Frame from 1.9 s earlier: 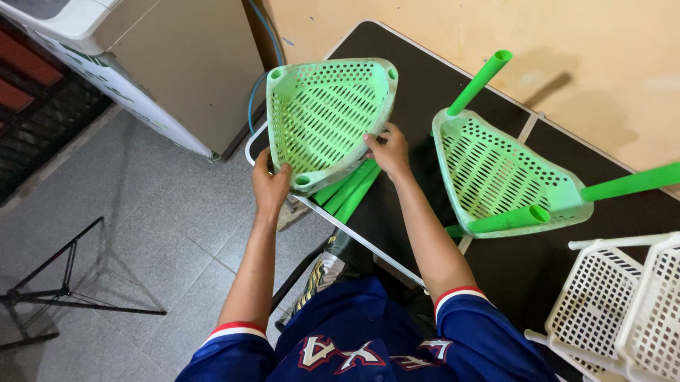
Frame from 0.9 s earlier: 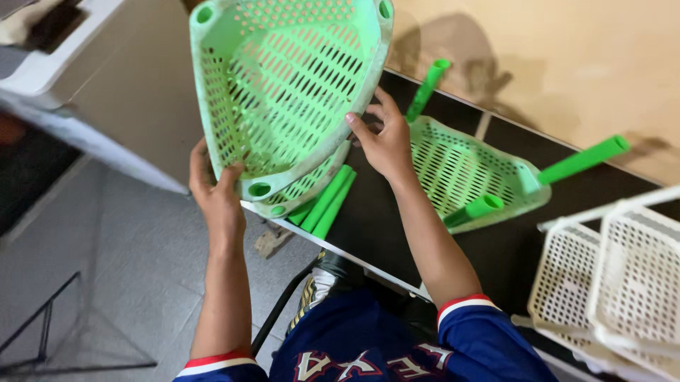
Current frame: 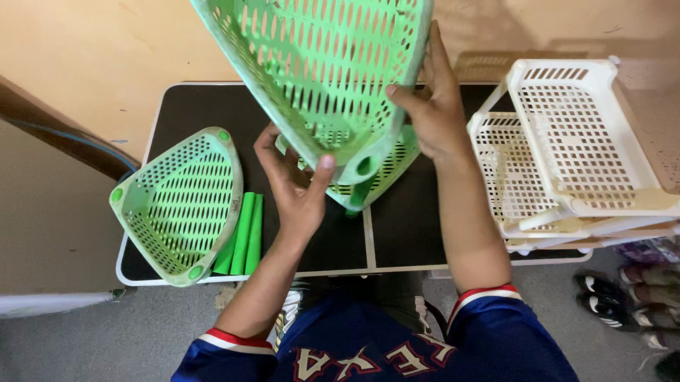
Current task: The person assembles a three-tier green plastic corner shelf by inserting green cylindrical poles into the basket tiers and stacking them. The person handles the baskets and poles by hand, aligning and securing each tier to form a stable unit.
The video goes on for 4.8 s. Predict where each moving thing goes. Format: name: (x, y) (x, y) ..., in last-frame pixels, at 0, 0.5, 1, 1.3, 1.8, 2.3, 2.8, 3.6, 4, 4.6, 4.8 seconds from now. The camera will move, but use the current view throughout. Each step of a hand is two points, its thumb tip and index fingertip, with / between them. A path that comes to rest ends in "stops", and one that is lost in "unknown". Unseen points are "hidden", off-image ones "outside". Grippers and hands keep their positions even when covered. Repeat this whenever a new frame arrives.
green triangular basket: (324, 64) (354, 80) (357, 108) (337, 75) (349, 53) (360, 69) (357, 73) (341, 84) (337, 81) (328, 79) (343, 74)
green basket tier with attached poles: (374, 170) (374, 170) (374, 170) (374, 170) (374, 170) (331, 152) (332, 176) (317, 163) (310, 168) (306, 162) (324, 161)
left hand: (329, 159)/(281, 128) (206, 115)/(259, 106) (265, 137)/(284, 118) (288, 137)/(279, 107) (324, 122)/(317, 107) (372, 172)/(379, 167) (367, 165)/(377, 153) (374, 166)/(372, 154) (369, 162)/(369, 159) (375, 156)/(369, 140) (371, 145)/(372, 144)
right hand: (389, 88)/(430, 20) (436, 68)/(424, 8) (435, 75)/(435, 24) (457, 70)/(465, 28) (369, 160)/(362, 122) (380, 148)/(370, 116) (376, 147)/(366, 116) (366, 151)/(358, 118) (358, 151)/(348, 117) (382, 133)/(366, 95) (428, 139)/(427, 103)

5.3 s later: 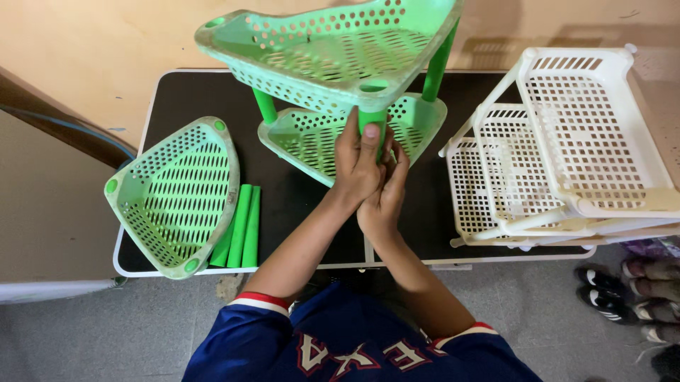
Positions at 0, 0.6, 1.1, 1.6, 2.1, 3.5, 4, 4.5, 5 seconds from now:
green triangular basket: (335, 55) (357, 59) (365, 64) (357, 59) (364, 72) (328, 62) (347, 62) (335, 102) (321, 86)
green basket tier with attached poles: (329, 138) (358, 153) (344, 169) (305, 152) (316, 161) (283, 148) (315, 167) (314, 209) (315, 189)
left hand: (372, 124)/(385, 113) (200, 96)/(223, 108) (259, 110)/(269, 93) (336, 154)/(325, 128) (364, 171)/(351, 145) (364, 162)/(348, 138) (320, 137)/(329, 133) (212, 84)/(237, 93) (191, 92)/(212, 98)
right hand: (373, 166)/(394, 139) (426, 136)/(444, 121) (436, 126)/(444, 107) (352, 151)/(361, 104) (379, 124)/(377, 94) (347, 147)/(357, 102) (387, 130)/(393, 93) (433, 161)/(432, 119) (426, 122)/(430, 80)

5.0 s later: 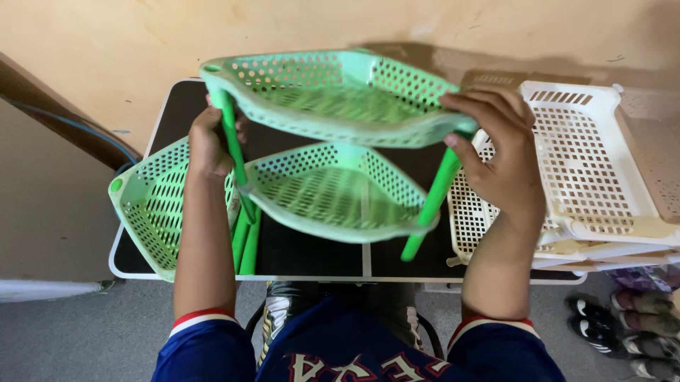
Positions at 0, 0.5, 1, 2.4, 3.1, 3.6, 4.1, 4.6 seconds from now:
green triangular basket: (340, 101) (375, 69) (379, 91) (378, 90) (374, 90) (373, 87) (378, 78) (384, 77)
green basket tier with attached poles: (335, 193) (341, 167) (347, 183) (339, 178) (329, 174) (322, 165) (350, 163) (355, 156)
left hand: (213, 98)/(232, 106) (276, 127)/(282, 131) (321, 156)/(321, 143) (347, 168)/(334, 150) (346, 174)/(333, 154) (348, 172)/(335, 151) (352, 167)/(348, 152) (359, 158)/(353, 148)
right hand: (438, 139)/(444, 102) (361, 130)/(363, 93) (358, 133)/(357, 106) (364, 134)/(363, 108) (356, 154)/(348, 133) (348, 166)/(349, 134) (350, 162)/(355, 125) (356, 149)/(361, 125)

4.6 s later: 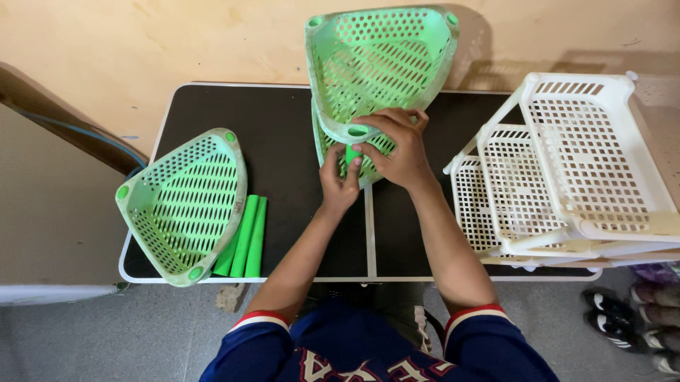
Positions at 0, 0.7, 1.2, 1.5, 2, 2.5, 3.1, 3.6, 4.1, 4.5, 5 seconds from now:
green triangular basket: (380, 72) (370, 75) (370, 75) (370, 75) (370, 75) (370, 75) (370, 75) (370, 75) (383, 73) (362, 88) (376, 93)
green basket tier with attached poles: (356, 154) (353, 146) (353, 146) (353, 146) (353, 146) (353, 146) (353, 146) (353, 146) (372, 151) (369, 173) (360, 179)
green plastic pole: (245, 236) (245, 236) (245, 236) (245, 236) (228, 243) (225, 241) (175, 226) (255, 163) (472, 88) (441, 51) (373, 48)
left hand: (359, 158)/(352, 147) (304, 156)/(302, 158) (233, 242)/(227, 246) (235, 281)/(223, 280) (232, 289)/(225, 277) (232, 286)/(218, 276) (124, 193)/(137, 181) (240, 147)/(255, 142) (366, 147)/(362, 144) (359, 158)/(367, 179) (358, 167)/(365, 183)
right hand: (354, 150)/(357, 124) (349, 171)/(350, 171) (262, 200)/(258, 194) (257, 207)/(252, 195) (252, 208)/(248, 198) (244, 202)/(244, 188) (225, 232)/(215, 222) (272, 187)/(266, 168) (463, 98)/(466, 72) (423, 77)/(431, 19) (362, 52)/(362, 27)

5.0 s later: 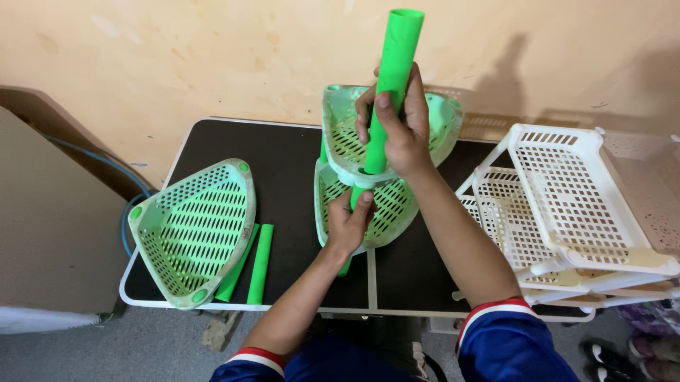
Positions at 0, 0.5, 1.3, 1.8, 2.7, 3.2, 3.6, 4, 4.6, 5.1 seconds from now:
green triangular basket: (385, 129) (390, 132) (393, 135) (392, 139) (369, 135) (362, 134) (371, 147) (365, 164) (356, 129) (366, 124)
green basket tier with attached poles: (367, 207) (365, 211) (366, 210) (366, 214) (355, 208) (325, 189) (341, 211) (340, 212) (338, 213) (347, 184)
green plastic pole: (391, 90) (393, 96) (416, 120) (414, 127) (383, 121) (480, 196) (537, 192) (541, 213) (479, 79) (473, 67)
left hand: (367, 192)/(372, 209) (374, 196)/(375, 212) (382, 201)/(380, 205) (382, 200)/(378, 209) (369, 201)/(366, 206) (402, 244)/(405, 220) (236, 198)/(276, 211) (293, 181)/(303, 165) (326, 167)/(312, 150) (346, 155)/(327, 144)
right hand: (379, 94)/(379, 76) (383, 98)/(370, 103) (486, 14)/(453, 58) (468, 25)/(449, 71) (419, 115)/(427, 123) (425, 172)/(413, 149) (447, 168)/(423, 148) (453, 170)/(424, 154) (436, 176)/(436, 156) (407, 163)/(432, 143)

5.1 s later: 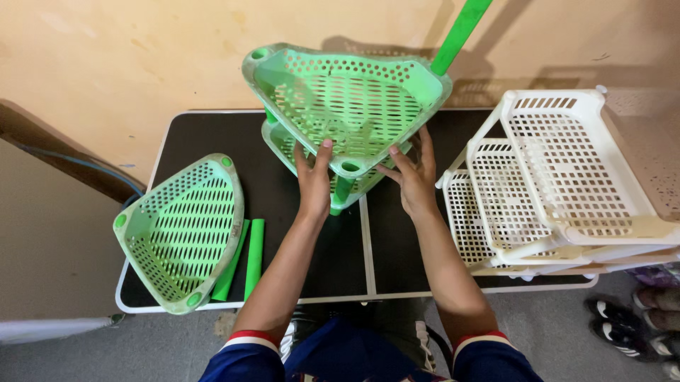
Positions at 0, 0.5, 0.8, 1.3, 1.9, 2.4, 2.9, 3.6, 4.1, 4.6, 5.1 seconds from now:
green triangular basket: (346, 106) (351, 101) (346, 107) (346, 107) (346, 107) (346, 107) (346, 107) (346, 107) (347, 116) (321, 127) (328, 132)
green basket tier with attached poles: (335, 170) (343, 168) (328, 168) (328, 168) (328, 168) (328, 168) (328, 168) (328, 168) (329, 180) (332, 203) (332, 201)
green plastic pole: (460, 32) (452, 23) (436, 48) (436, 48) (436, 48) (436, 48) (436, 48) (436, 48) (448, 45) (446, 33) (452, 44)
green plastic pole: (255, 258) (255, 258) (255, 258) (255, 258) (245, 267) (222, 252) (207, 214) (414, 127) (460, 116) (387, 81) (374, 86)
left hand: (326, 143)/(306, 131) (332, 137)/(315, 125) (308, 155)/(310, 147) (227, 256)/(223, 248) (244, 308)/(225, 290) (194, 267)/(190, 267) (202, 232)/(195, 220) (345, 179)/(342, 169) (357, 177)/(367, 182) (349, 176)/(358, 171) (351, 186)/(355, 177)
right hand: (392, 147)/(419, 122) (403, 136)/(421, 115) (396, 159)/(399, 152) (255, 215)/(250, 207) (257, 247)/(239, 230) (236, 257)/(220, 240) (206, 231)/(197, 224) (395, 151)/(395, 117) (445, 138)/(445, 109) (374, 82)/(411, 32) (336, 123)/(356, 64)

